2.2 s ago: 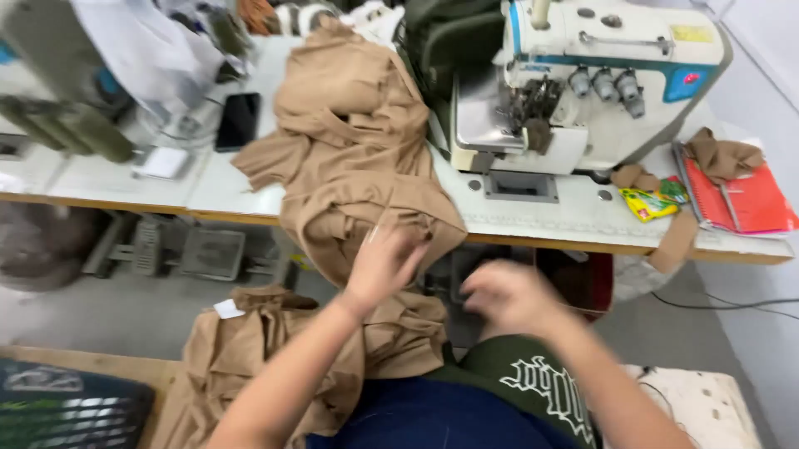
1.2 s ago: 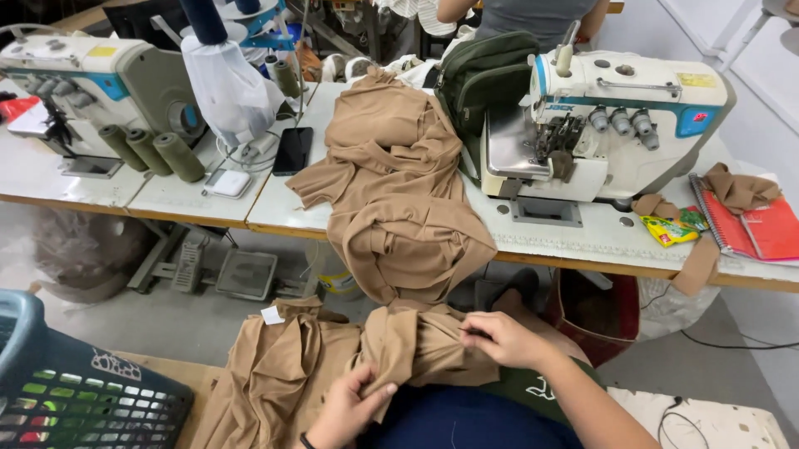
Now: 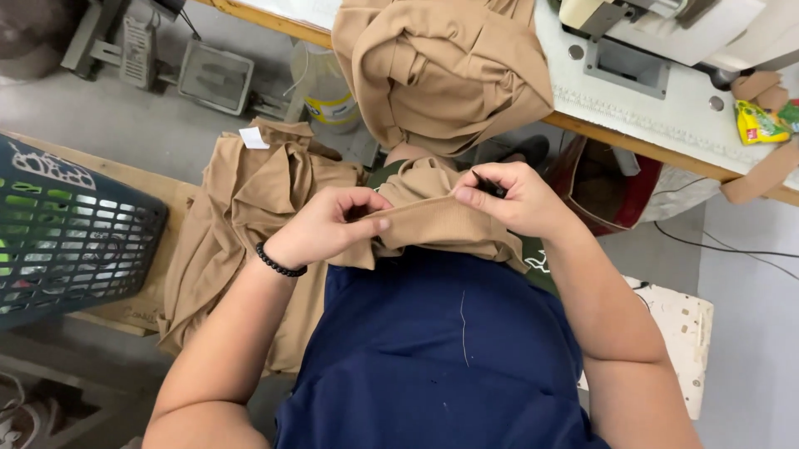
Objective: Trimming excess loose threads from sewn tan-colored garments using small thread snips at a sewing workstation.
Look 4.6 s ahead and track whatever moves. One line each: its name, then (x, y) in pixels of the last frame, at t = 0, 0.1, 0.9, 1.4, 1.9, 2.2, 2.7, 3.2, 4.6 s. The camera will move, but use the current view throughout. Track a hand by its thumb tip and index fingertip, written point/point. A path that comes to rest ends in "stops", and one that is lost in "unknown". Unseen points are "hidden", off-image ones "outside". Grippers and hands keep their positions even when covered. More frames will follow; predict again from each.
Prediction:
tan garment: (427, 218) (426, 218) (439, 199) (433, 197) (423, 204) (423, 204) (427, 201) (427, 199) (439, 192)
black thread snips: (489, 187) (492, 188) (445, 239) (447, 239) (484, 191) (494, 189) (489, 202) hidden (456, 254)
left hand: (394, 223)/(400, 216) (391, 220)/(397, 217) (413, 224)/(413, 214) (403, 232)/(410, 214) (404, 253)/(410, 207) (401, 248)/(413, 206) (419, 230)/(424, 221) (414, 224)/(417, 224) (417, 235)/(415, 232)
right hand: (452, 192)/(456, 202) (459, 189)/(464, 198) (433, 237)/(420, 220) (437, 233)/(424, 220) (448, 214)/(444, 188) (460, 208)/(459, 187) (450, 218)/(453, 198) (464, 207)/(464, 187) (432, 235)/(428, 236)

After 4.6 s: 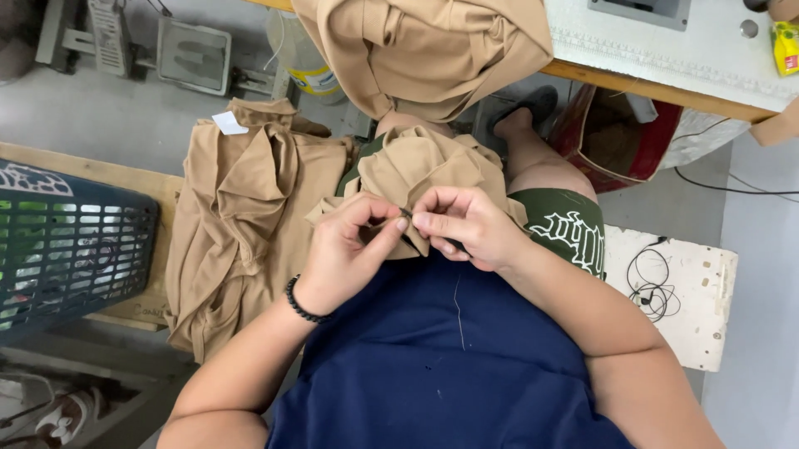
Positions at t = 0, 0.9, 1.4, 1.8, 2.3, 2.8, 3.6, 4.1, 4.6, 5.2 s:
tan garment: (422, 172) (409, 174) (405, 175) (411, 181) (410, 177) stops
black thread snips: (447, 237) (469, 178) (454, 188) (467, 182) (435, 219) (436, 219) (436, 220) (436, 224) (447, 216) (436, 222)
left hand: (402, 221)/(399, 218) (407, 208)/(415, 199) (413, 208)/(417, 202) (391, 203)/(394, 198) (398, 206)/(404, 199) (399, 207)/(404, 199) (401, 211)/(406, 202) stops
right hand: (419, 219)/(416, 220) (438, 203)/(431, 176) (425, 190)/(413, 162) (431, 193)/(442, 189) (425, 215)/(408, 207) (425, 215)/(409, 202) (422, 213)/(408, 200) (429, 204)/(415, 211) (446, 188)/(429, 214) (427, 218)/(413, 206)

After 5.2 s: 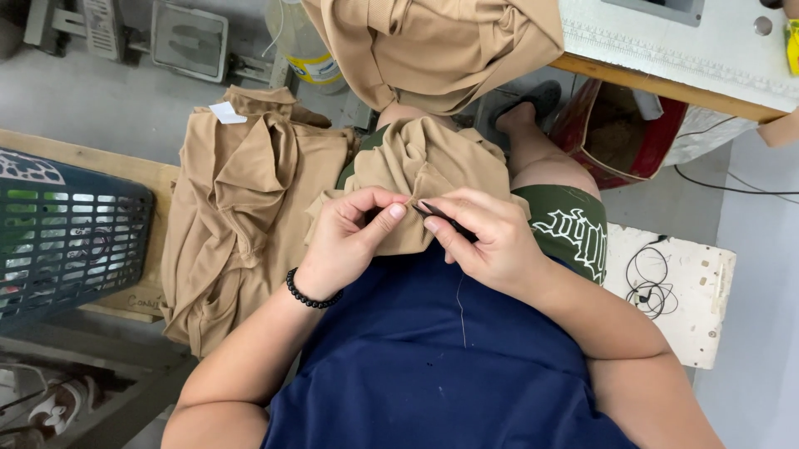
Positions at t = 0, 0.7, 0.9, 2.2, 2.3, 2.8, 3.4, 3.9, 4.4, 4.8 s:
tan garment: (422, 172) (418, 169) (419, 171) (403, 180) (402, 175) (427, 176) (433, 167) (436, 188) (433, 182) (411, 180)
black thread snips: (443, 221) (473, 176) (460, 213) (474, 153) (487, 146) (429, 218) (446, 214) (463, 210) (474, 191) (463, 188)
left hand: (404, 204)/(412, 203) (420, 201)/(423, 200) (427, 206)/(424, 207) (417, 221)/(423, 204) (415, 229)/(423, 187) (406, 225)/(406, 218) (414, 220)/(415, 218) (416, 217)/(409, 214) (426, 214)/(440, 220) (424, 220)/(419, 211)
right hand: (434, 216)/(420, 204) (462, 175)/(456, 196) (431, 211)/(435, 197) (448, 163)/(450, 172) (461, 157)/(459, 155) (419, 224)/(409, 209) (423, 251)/(415, 184) (447, 222)/(455, 205) (445, 199)/(455, 212) (434, 190)/(437, 204)

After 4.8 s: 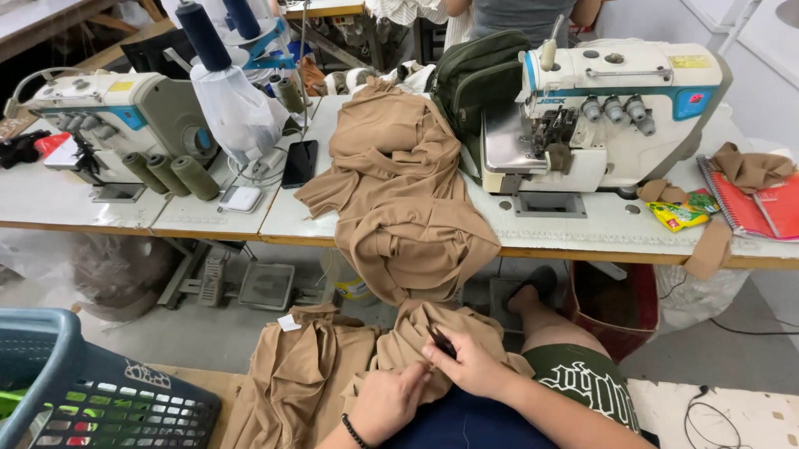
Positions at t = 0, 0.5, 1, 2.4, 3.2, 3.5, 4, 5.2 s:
black thread snips: (443, 343) (444, 338) (443, 348) (447, 331) (454, 324) (459, 320) (466, 312) (433, 314)
left hand: (426, 377)/(423, 371) (421, 397)/(411, 397) (395, 397)/(389, 405) (402, 405)/(404, 411) (393, 410)/(378, 424) (398, 408)/(396, 412) (402, 414)/(391, 419) (394, 346)/(392, 340)
right hand: (423, 346)/(428, 358) (428, 345)/(432, 350) (424, 349)/(439, 358) (431, 325)/(462, 340) (439, 317)/(467, 334) (443, 313)/(470, 329) (451, 305)/(479, 322) (413, 344)/(434, 328)

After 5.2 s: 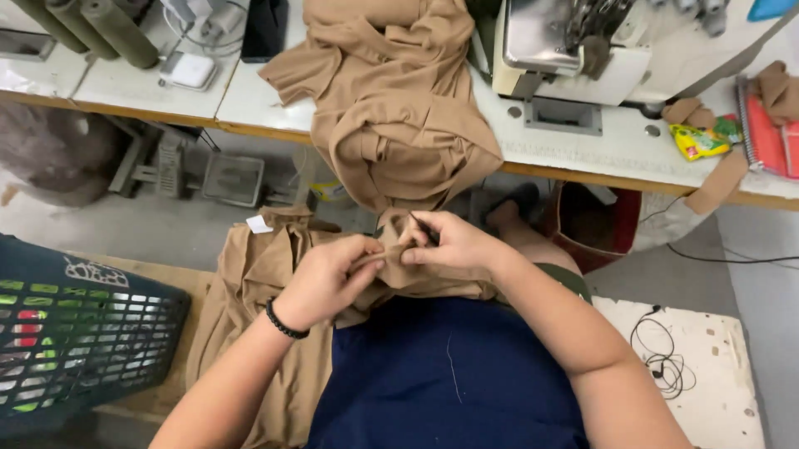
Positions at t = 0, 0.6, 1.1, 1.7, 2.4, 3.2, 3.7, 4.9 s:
tan garment: (406, 264) (393, 262) (388, 261) (386, 258) (399, 247) (399, 243) (394, 268) (396, 268)
black thread snips: (426, 229) (418, 244) (412, 258) (410, 260) (438, 254) (427, 259) (420, 243) (446, 231)
left hand: (380, 262)/(378, 255) (378, 251)/(380, 242) (381, 254)/(387, 242) (381, 258)/(387, 246) (396, 257)/(394, 253) (398, 273)/(397, 272) (379, 285)/(387, 285) (390, 303)/(379, 309)
right hand: (400, 261)/(425, 245) (425, 211)/(420, 205) (399, 253)/(388, 240) (401, 258)/(388, 244) (428, 229)/(421, 250) (412, 263)/(412, 266) (408, 267)/(409, 270) (424, 242)/(421, 244)

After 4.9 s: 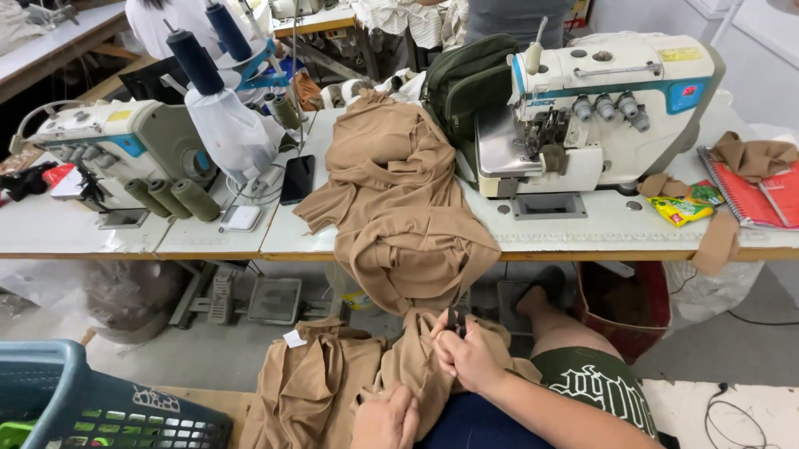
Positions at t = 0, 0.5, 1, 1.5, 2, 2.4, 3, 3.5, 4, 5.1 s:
tan garment: (418, 364) (418, 363) (408, 363) (411, 356) (411, 364) (410, 368) (414, 369) (424, 362) (420, 368) (398, 364)
black thread snips: (457, 322) (461, 311) (435, 353) (431, 353) (426, 353) (427, 349) (438, 332) (497, 269) hidden (453, 313)
left hand: (416, 401)/(406, 409) (406, 409)/(397, 423) (383, 392)/(378, 403) (433, 387)/(433, 362) (412, 405)/(415, 385) (405, 418)/(412, 402) (385, 411)/(370, 428) (361, 407)/(356, 419) (398, 389)/(370, 395) (320, 367)/(331, 355)
right hand: (439, 335)/(436, 337) (443, 330)/(440, 330) (428, 350)/(434, 359) (418, 339)/(453, 350) (424, 349)/(435, 360) (424, 346)/(426, 353) (431, 327)/(449, 341) (484, 266)/(507, 285) (430, 341)/(461, 345) (443, 345)/(457, 328)

